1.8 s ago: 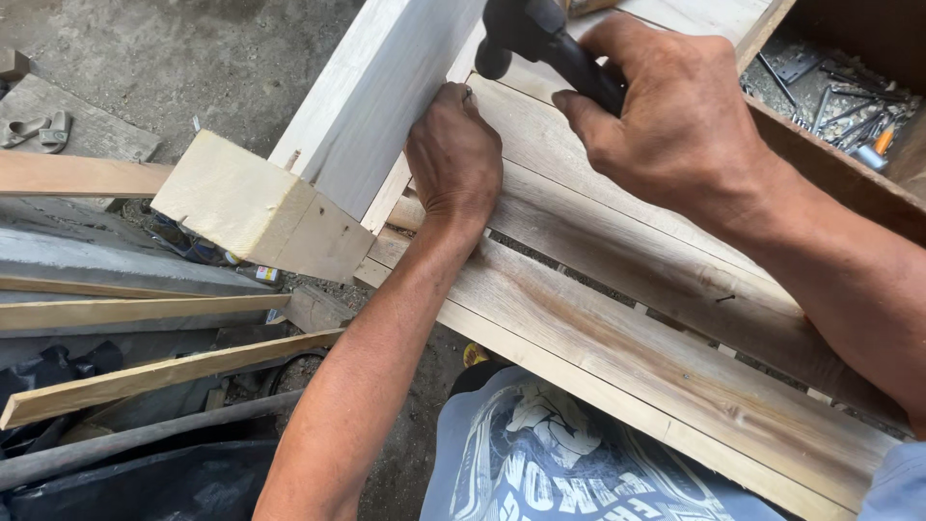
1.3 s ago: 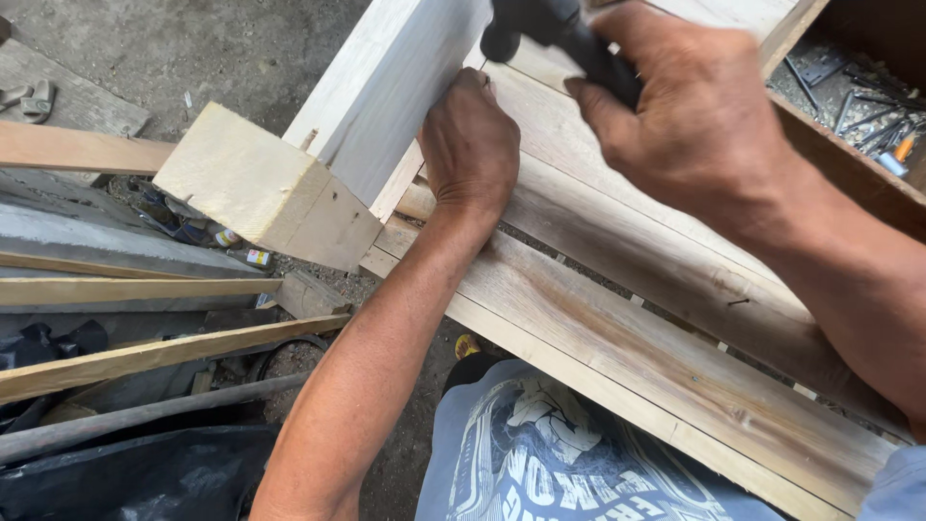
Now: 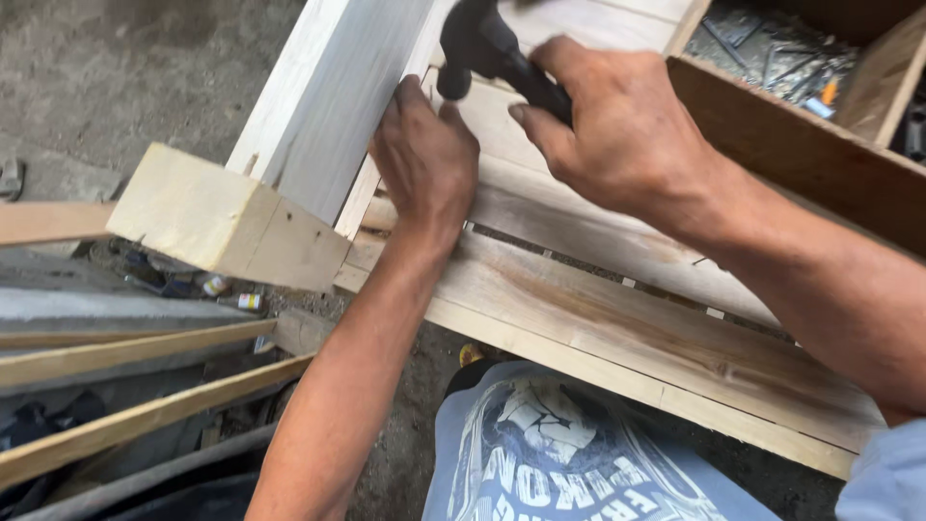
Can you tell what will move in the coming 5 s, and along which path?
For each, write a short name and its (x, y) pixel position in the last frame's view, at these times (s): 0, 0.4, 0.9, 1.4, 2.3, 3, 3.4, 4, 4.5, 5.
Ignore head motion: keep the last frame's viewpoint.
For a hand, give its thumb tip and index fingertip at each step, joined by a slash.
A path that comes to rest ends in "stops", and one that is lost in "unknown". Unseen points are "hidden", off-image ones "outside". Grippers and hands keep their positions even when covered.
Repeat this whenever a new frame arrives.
claw hammer: (524, 75) (740, 243) outside outside outside outside outside outside outside (836, 272)
small steel nail: hidden hidden hidden hidden hidden hidden hidden hidden (815, 202) (714, 186)
left hand: (453, 110)/(424, 89) (611, 223)/(610, 158) outside outside outside outside outside outside (807, 202)/(795, 210) (705, 189)/(708, 185)
right hand: (527, 115)/(546, 74) (706, 270)/(739, 205) outside outside outside outside outside outside (922, 339)/(918, 322) (799, 294)/(802, 288)

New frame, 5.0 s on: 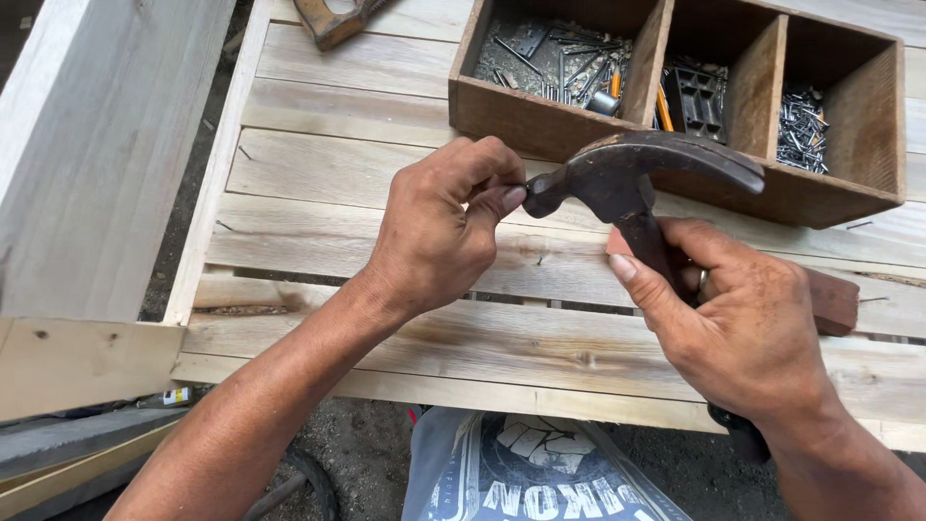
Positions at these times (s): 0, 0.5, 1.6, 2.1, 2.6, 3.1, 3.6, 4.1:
claw hammer: (644, 239) (690, 201) (658, 226) (645, 222) (654, 222) (642, 224) (666, 241) (739, 296)
small steel nail: (521, 185) (531, 163) (527, 195) hidden hidden hidden hidden hidden
left hand: (515, 190)/(515, 186) (526, 171)/(529, 170) (527, 198)/(537, 197) (527, 198)/(537, 197) (527, 200)/(537, 203) (526, 199)/(538, 198) (550, 171)/(565, 160) (774, 111)/(801, 120)
right hand: (618, 267)/(626, 259) (667, 220)/(685, 205) (645, 228)/(662, 205) (626, 234)/(658, 221) (649, 231)/(658, 209) (628, 240)/(643, 204) (659, 253)/(674, 225) (719, 310)/(760, 253)

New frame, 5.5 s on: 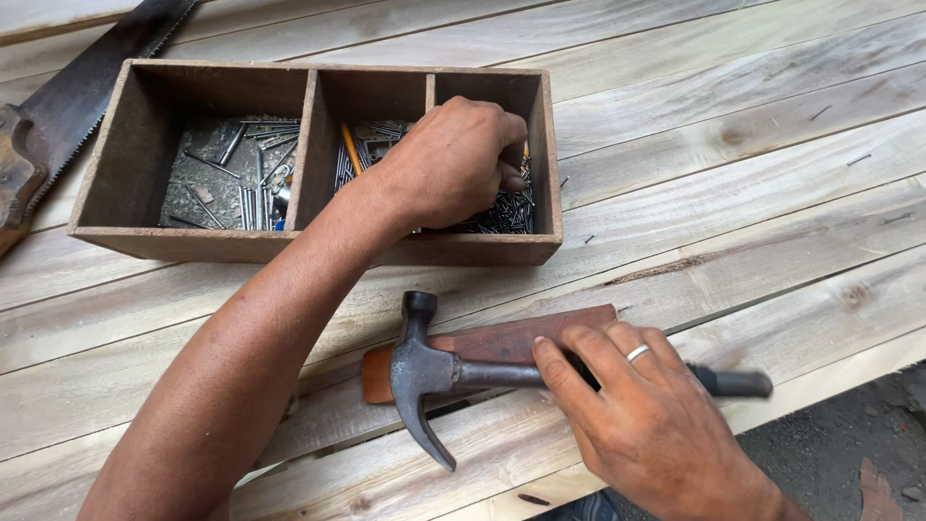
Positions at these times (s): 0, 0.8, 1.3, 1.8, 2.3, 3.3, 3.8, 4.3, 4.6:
claw hammer: (521, 375) (523, 359) (545, 310) (427, 230) (419, 218) (465, 295) (433, 252) (429, 255) (419, 272)
wooden three-compartment nail box: (326, 166) (326, 166) (326, 166) (349, 151) (350, 103) stops
small steel nail: hidden hidden hidden (235, 241) (265, 240) (253, 263) (277, 265) (286, 266) hidden
left hand: (505, 168)/(506, 162) (530, 123)/(526, 112) (415, 179)/(412, 174) (232, 249)/(233, 236) (255, 248)/(258, 238) (254, 269)/(252, 258) (273, 268)/(277, 263) (274, 272)/(282, 257) (276, 276)/(287, 259)
right hand: (558, 398)/(543, 343) (549, 376)/(546, 324) (548, 348)/(565, 284) (424, 261)/(450, 230) (410, 244)/(439, 226) (482, 312)/(468, 269) (424, 280)/(430, 242) (419, 286)/(429, 244) (428, 299)/(428, 260)

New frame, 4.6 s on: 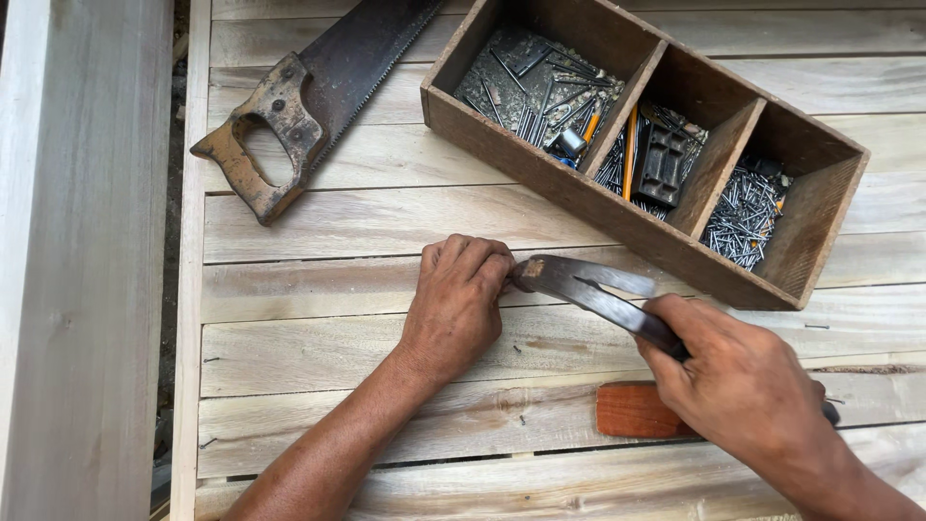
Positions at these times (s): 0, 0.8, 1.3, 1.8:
claw hammer: (644, 321) (637, 322) (650, 349) (726, 354)
left hand: (496, 281)/(510, 268) (499, 275)/(507, 269) (593, 274)/(595, 263) (735, 218)/(734, 221)
right hand: (649, 350)/(656, 313) (639, 341)/(650, 317) (656, 371)/(662, 336) (723, 373)/(737, 350)

